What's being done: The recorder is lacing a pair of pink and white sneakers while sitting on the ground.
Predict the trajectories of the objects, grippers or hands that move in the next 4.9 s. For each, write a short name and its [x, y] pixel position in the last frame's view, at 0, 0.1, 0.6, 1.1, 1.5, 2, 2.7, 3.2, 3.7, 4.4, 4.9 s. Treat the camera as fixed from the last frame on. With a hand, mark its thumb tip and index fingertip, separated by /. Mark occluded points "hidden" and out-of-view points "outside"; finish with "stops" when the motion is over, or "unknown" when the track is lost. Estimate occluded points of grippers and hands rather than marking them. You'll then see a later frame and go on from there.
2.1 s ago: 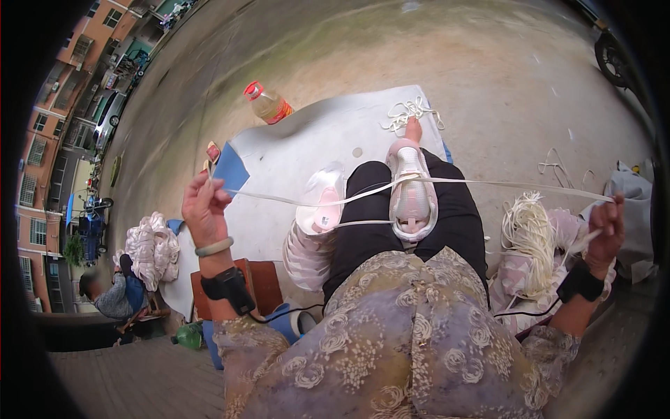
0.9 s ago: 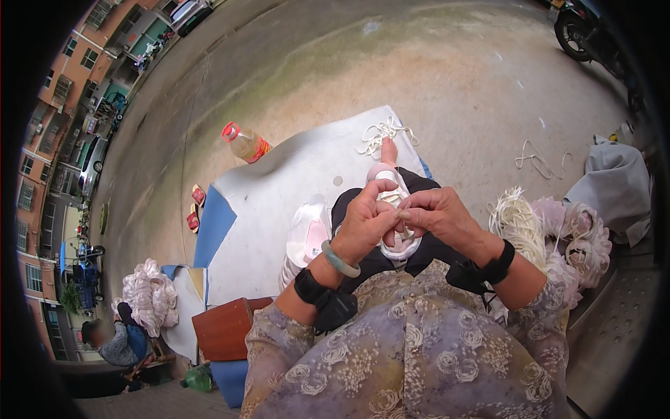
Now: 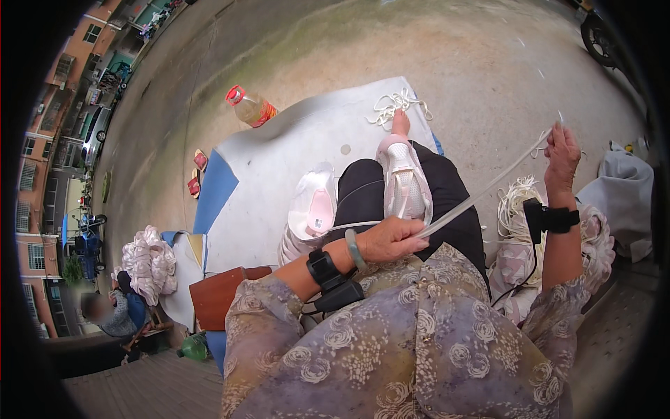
white shoelace: [445, 219] [441, 223] [414, 212] [408, 206] [413, 207] [419, 201] [418, 197] [403, 179] [404, 179] [401, 178] [399, 175]
left hand: [426, 242]/[420, 247] [421, 247]/[413, 253] [461, 261]/[444, 260] [464, 255]/[446, 258] [472, 262]/[452, 263] [481, 273]/[467, 266] [479, 270]/[467, 264] [296, 208]/[299, 219] [385, 198]/[384, 177] [245, 232]/[245, 230] [206, 219]/[203, 224]
right hand: [555, 124]/[548, 133] [547, 134]/[544, 145] [465, 143]/[465, 149] [396, 167]/[407, 164] [402, 166]/[411, 160] [426, 199]/[421, 201] [414, 202]/[404, 190] [508, 197]/[511, 199] [437, 194]/[431, 178] [544, 213]/[543, 207] [603, 200]/[602, 197]

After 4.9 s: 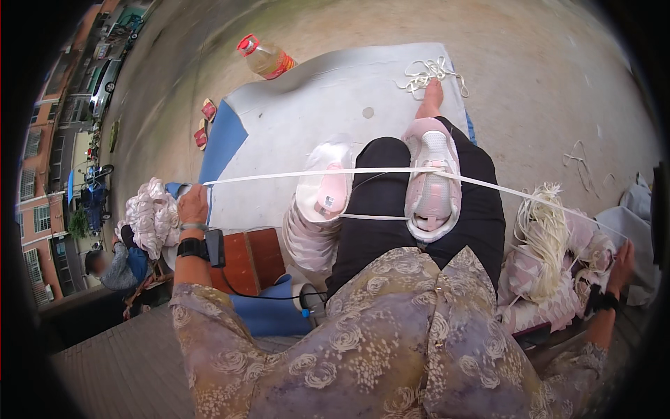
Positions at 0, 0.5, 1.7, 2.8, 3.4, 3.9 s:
white shoelace: [430, 170] [434, 174] [430, 167] [412, 163] [428, 166] [423, 162]
left hand: [205, 188]/[203, 191] [415, 205]/[407, 218] [441, 194]/[443, 171] [393, 168]/[396, 175] [415, 161]/[414, 159] [419, 164]/[413, 159]
right hand: [621, 242]/[621, 238] [476, 199]/[471, 209] [465, 162]/[462, 169] [454, 187]/[450, 181] [436, 187]/[434, 180] [428, 180]/[429, 178]

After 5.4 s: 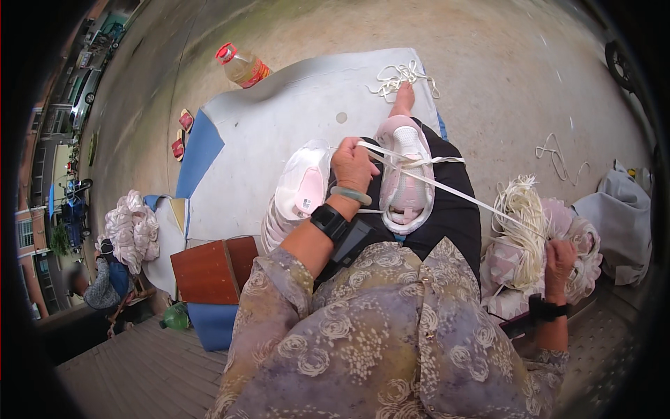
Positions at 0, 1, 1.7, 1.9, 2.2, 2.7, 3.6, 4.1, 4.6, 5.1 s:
white shoelace: [406, 164] [410, 170] [418, 168] [416, 164] [420, 163] [418, 165] [407, 168] [404, 167] stops
left hand: [360, 146]/[366, 144] [398, 163]/[385, 164] [406, 176]/[406, 172] [407, 173]/[404, 173] [412, 173]/[406, 173] [401, 183]/[396, 184] [384, 186]/[377, 171] [394, 184]/[385, 166] [394, 187]/[389, 162] [395, 181]/[386, 167]
right hand: [551, 245]/[551, 247] [582, 259]/[582, 258] [431, 192]/[439, 166] [416, 192]/[423, 166] [423, 184]/[425, 167] [429, 185]/[433, 162] [433, 179]/[438, 156] [425, 167]/[425, 157] [414, 165]/[414, 162] [411, 166]/[419, 167]

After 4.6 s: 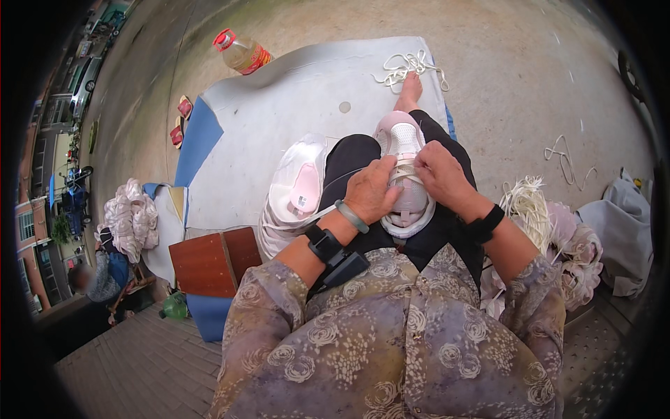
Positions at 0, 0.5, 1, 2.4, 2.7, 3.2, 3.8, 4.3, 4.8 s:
left hand: [399, 189]/[394, 162] [400, 183]/[390, 167] [402, 192]/[392, 192] [407, 176]/[398, 165] [407, 173]/[402, 166] [371, 190]/[365, 182] [363, 211]/[362, 209] [297, 216]/[297, 204] [280, 232]/[282, 231]
right hand: [421, 166]/[421, 163] [417, 167]/[425, 167] [416, 163]/[422, 161] [417, 193]/[417, 176] [418, 194]/[414, 172] [438, 184]/[440, 180] [455, 192]/[459, 194] [525, 210]/[527, 206] [529, 209]/[529, 203]

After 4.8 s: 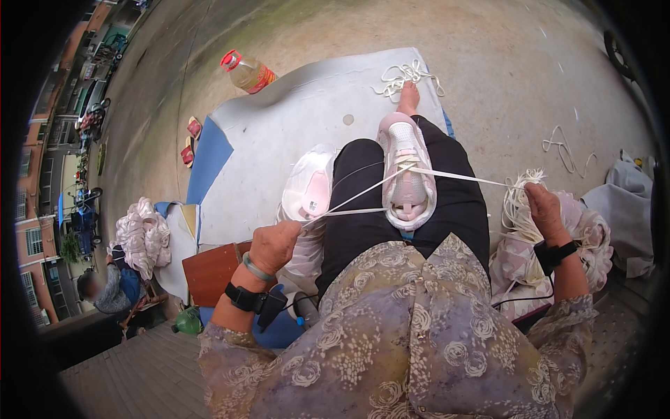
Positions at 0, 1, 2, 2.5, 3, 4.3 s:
left hand: [293, 231]/[295, 229] [250, 235]/[252, 243] [384, 161]/[386, 173] [388, 167]/[390, 175] [388, 170]/[388, 178] [400, 186]/[392, 179]
right hand: [529, 193]/[528, 187] [526, 196]/[527, 203] [438, 164]/[438, 171] [436, 163]/[436, 169] [429, 172]/[436, 172] [415, 179]/[420, 176]

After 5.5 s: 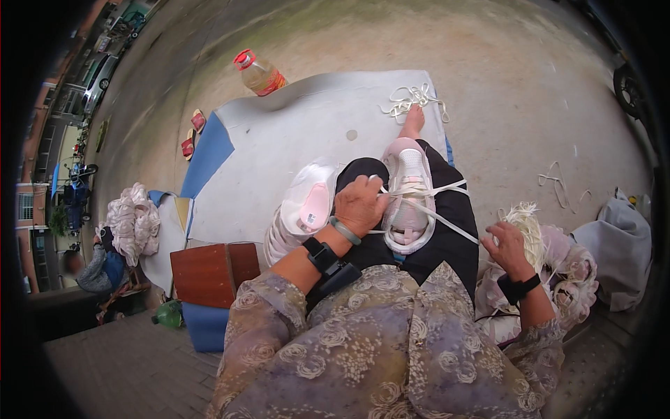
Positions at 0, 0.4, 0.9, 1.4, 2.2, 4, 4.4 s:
left hand: [385, 194]/[380, 185] [403, 197]/[402, 186] [379, 183]/[383, 175] [374, 187]/[373, 181] [410, 201]/[410, 199] [388, 206]/[384, 197] [392, 208]/[387, 203]
right hand: [486, 239]/[491, 231] [437, 224]/[437, 207] [429, 223]/[432, 222] [499, 236]/[500, 247] [419, 214]/[429, 190] [430, 199]/[430, 193] [430, 192]/[431, 189]

